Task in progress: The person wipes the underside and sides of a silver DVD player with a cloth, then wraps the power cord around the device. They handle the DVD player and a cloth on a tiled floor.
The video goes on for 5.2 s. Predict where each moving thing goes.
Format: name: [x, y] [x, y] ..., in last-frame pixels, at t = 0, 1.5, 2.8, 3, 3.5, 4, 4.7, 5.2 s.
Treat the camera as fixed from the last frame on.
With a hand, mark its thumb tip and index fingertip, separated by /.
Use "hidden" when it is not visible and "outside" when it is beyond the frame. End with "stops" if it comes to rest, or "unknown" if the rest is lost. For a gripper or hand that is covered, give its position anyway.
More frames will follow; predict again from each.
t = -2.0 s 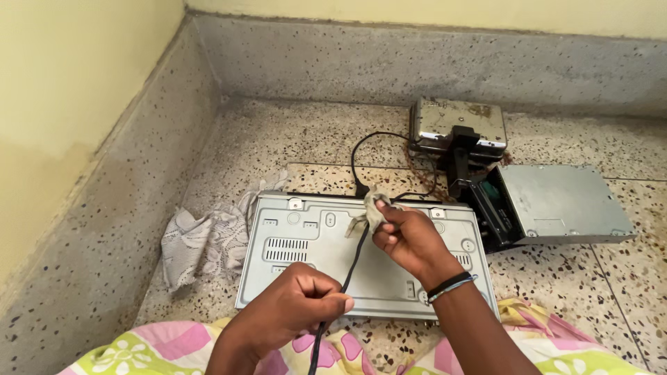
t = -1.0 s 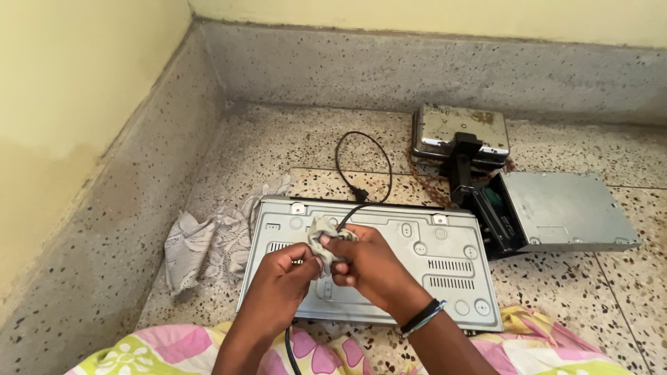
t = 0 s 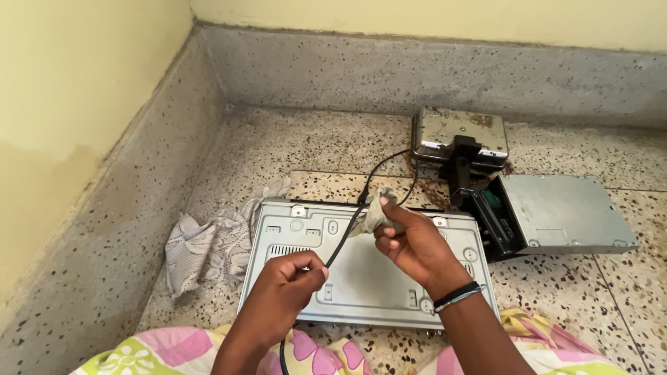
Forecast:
small grey wiping cloth: [375, 211] [363, 223] [332, 258] [330, 253] [379, 217] [328, 258] [364, 229] [331, 255]
black power cord: [339, 248] [341, 259] [322, 267] [321, 266] [362, 267] [316, 267] [354, 272] [321, 268]
left hand: [324, 271]/[320, 290] [331, 277]/[321, 295] [324, 270]/[316, 290] [325, 270]/[313, 290] [351, 294]/[339, 311] [322, 266]/[321, 285] [349, 296]/[334, 311] [325, 269]/[321, 287]
right hand: [386, 201]/[387, 211] [376, 213]/[372, 218] [333, 247]/[338, 252] [329, 249]/[332, 255] [390, 205]/[391, 213] [325, 253]/[333, 260] [372, 217]/[376, 228] [330, 250]/[339, 257]

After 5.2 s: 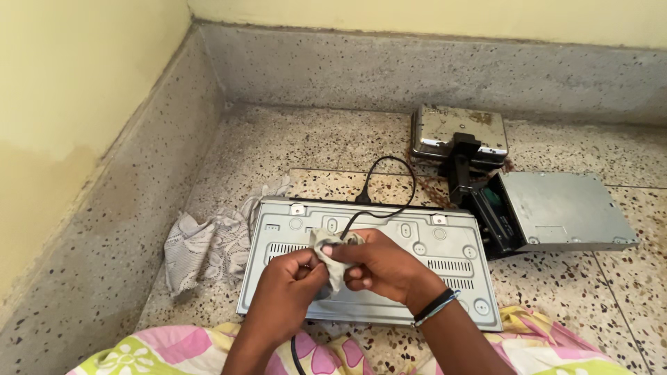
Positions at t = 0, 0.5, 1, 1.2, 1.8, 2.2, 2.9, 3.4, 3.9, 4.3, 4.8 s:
small grey wiping cloth: [331, 254] [359, 230] [350, 229] [326, 247] [364, 222] [365, 217] [370, 219] [335, 242] [343, 231] [381, 211] [327, 242]
black power cord: [321, 267] [346, 265] [339, 268] [315, 273] [343, 258] [340, 255] [348, 261] [328, 263] [334, 259] [344, 254] [316, 261]
left hand: [325, 268]/[321, 285] [344, 281]/[330, 298] [332, 295]/[336, 304] [321, 274]/[325, 288] [336, 275]/[314, 296] [333, 274]/[312, 296] [338, 284]/[313, 302] [329, 275]/[311, 296] [329, 271]/[306, 292] [330, 270]/[310, 298] [318, 259]/[309, 286]
right hand: [330, 249]/[339, 256] [369, 217]/[366, 223] [352, 221]/[349, 221] [325, 245]/[325, 238] [373, 209]/[374, 217] [372, 209]/[374, 218] [381, 205]/[383, 218] [340, 229]/[339, 240] [355, 222]/[348, 229] [391, 200]/[391, 210] [330, 238]/[333, 244]

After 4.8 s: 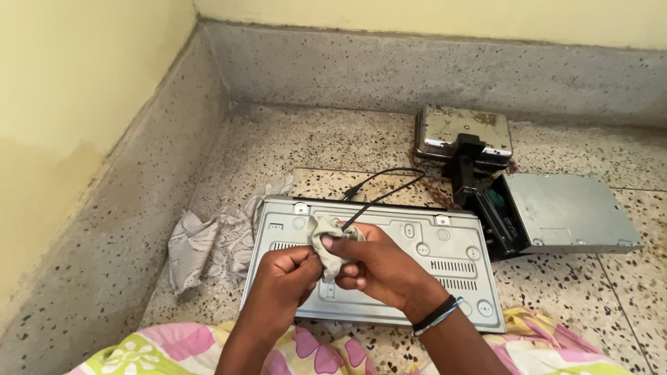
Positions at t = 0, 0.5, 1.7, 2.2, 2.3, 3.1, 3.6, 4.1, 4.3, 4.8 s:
small grey wiping cloth: [328, 242] [380, 208] [356, 219] [356, 230] [333, 248] [387, 211] [339, 238] [394, 202] [391, 205] [338, 243]
black power cord: [318, 261] [346, 253] [338, 259] [338, 259] [327, 264] [354, 258] [329, 259] [362, 262] [352, 257] [330, 264]
left hand: [319, 259]/[310, 286] [335, 271]/[310, 297] [339, 265]/[325, 285] [337, 268]/[324, 285] [329, 266]/[320, 283] [346, 277]/[328, 292] [332, 261]/[323, 288] [351, 283]/[331, 311] [342, 277]/[329, 306] [329, 266]/[320, 295]
right hand: [331, 239]/[334, 244] [394, 198]/[385, 204] [365, 208]/[360, 211] [367, 215]/[358, 219] [338, 238]/[339, 243] [401, 198]/[399, 204] [342, 229]/[342, 224] [413, 190]/[412, 198] [403, 191]/[402, 197] [337, 235]/[338, 237]

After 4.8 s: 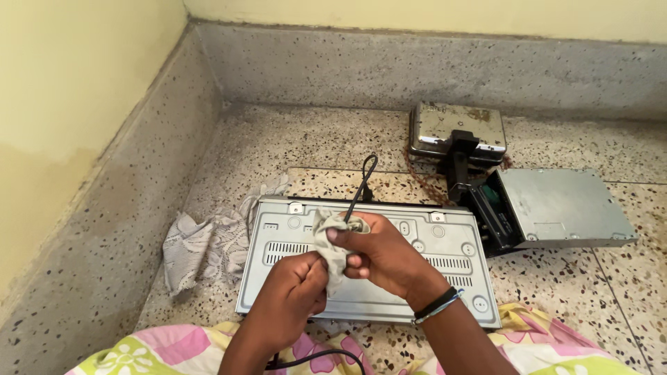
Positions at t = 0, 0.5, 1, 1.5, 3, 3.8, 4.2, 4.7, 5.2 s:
small grey wiping cloth: [332, 242] [392, 198] [338, 250] [381, 208] [334, 234] [366, 208] [323, 232] [360, 219] [349, 220]
black power cord: [325, 262] [354, 257] [329, 265] [352, 256] [307, 261] [328, 243] [304, 261] [333, 256] [323, 254]
left hand: [324, 265]/[315, 295] [344, 276]/[329, 305] [331, 264]/[331, 291] [342, 274]/[323, 302] [319, 254]/[310, 259] [320, 253]/[310, 260] [312, 253]/[306, 256] [327, 266]/[313, 271] [320, 261]/[308, 266]
right hand: [332, 234]/[333, 235] [408, 186]/[406, 192] [337, 243]/[342, 243] [399, 196]/[390, 201] [342, 218]/[342, 224] [382, 192]/[377, 205] [327, 232]/[326, 230] [377, 214]/[373, 214] [370, 206]/[360, 212]

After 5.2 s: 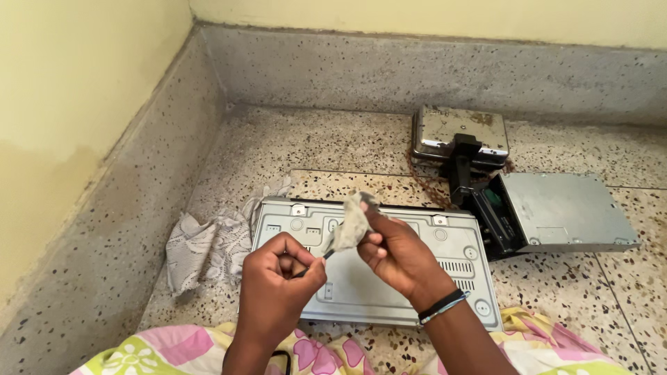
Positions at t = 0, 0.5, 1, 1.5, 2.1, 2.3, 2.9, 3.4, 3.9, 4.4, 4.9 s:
small grey wiping cloth: [350, 223] [326, 238] [393, 207] [316, 241] [375, 219] [355, 221] [459, 177] [395, 279] [325, 356] [498, 227] [327, 276]
black power cord: [325, 256] [310, 256] [347, 255] [305, 264] [332, 253] [324, 248] [310, 244] [312, 311] [319, 373] [464, 220] [342, 170]
left hand: [322, 264]/[310, 269] [318, 262]/[305, 267] [331, 271]/[316, 277] [316, 258]/[301, 265] [316, 263]/[303, 270] [316, 257]/[305, 267] [260, 260]/[273, 267] [277, 282]/[274, 312] [300, 296]/[309, 317] [310, 358]/[313, 362] [297, 219]/[293, 226]
right hand: [371, 209]/[362, 215] [341, 235]/[331, 233] [410, 206]/[406, 203] [322, 241]/[321, 245] [387, 221]/[382, 218] [372, 218]/[362, 217] [479, 178]/[467, 170] [406, 264]/[395, 260] [340, 325]/[314, 313] [521, 221]/[501, 212] [329, 286]/[321, 263]

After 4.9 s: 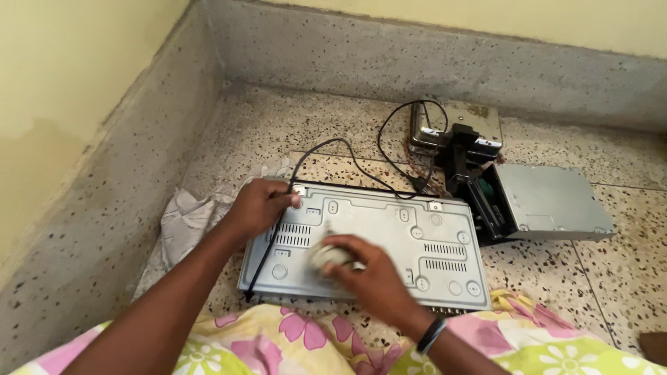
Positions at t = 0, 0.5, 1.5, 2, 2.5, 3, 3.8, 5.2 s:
small grey wiping cloth: [328, 257] [242, 251] [278, 199] [264, 211] [303, 178] [287, 259] [324, 275] [342, 255]
black power cord: [349, 151] [352, 150] [356, 164] [356, 164] [356, 164] [352, 171] [372, 220] [376, 209]
left hand: [297, 202]/[292, 209] [299, 211]/[297, 198] [268, 271]/[245, 279] [265, 271]/[244, 262] [265, 269]/[247, 253] [263, 275]/[260, 252] [306, 278]/[306, 287] [305, 283]/[298, 294]
right hand: [330, 267]/[322, 245] [245, 304]/[240, 275] [296, 230]/[277, 202] [286, 239]/[268, 212] [311, 195]/[305, 176] [310, 280]/[288, 265] [337, 276]/[324, 250] [355, 254]/[343, 248]

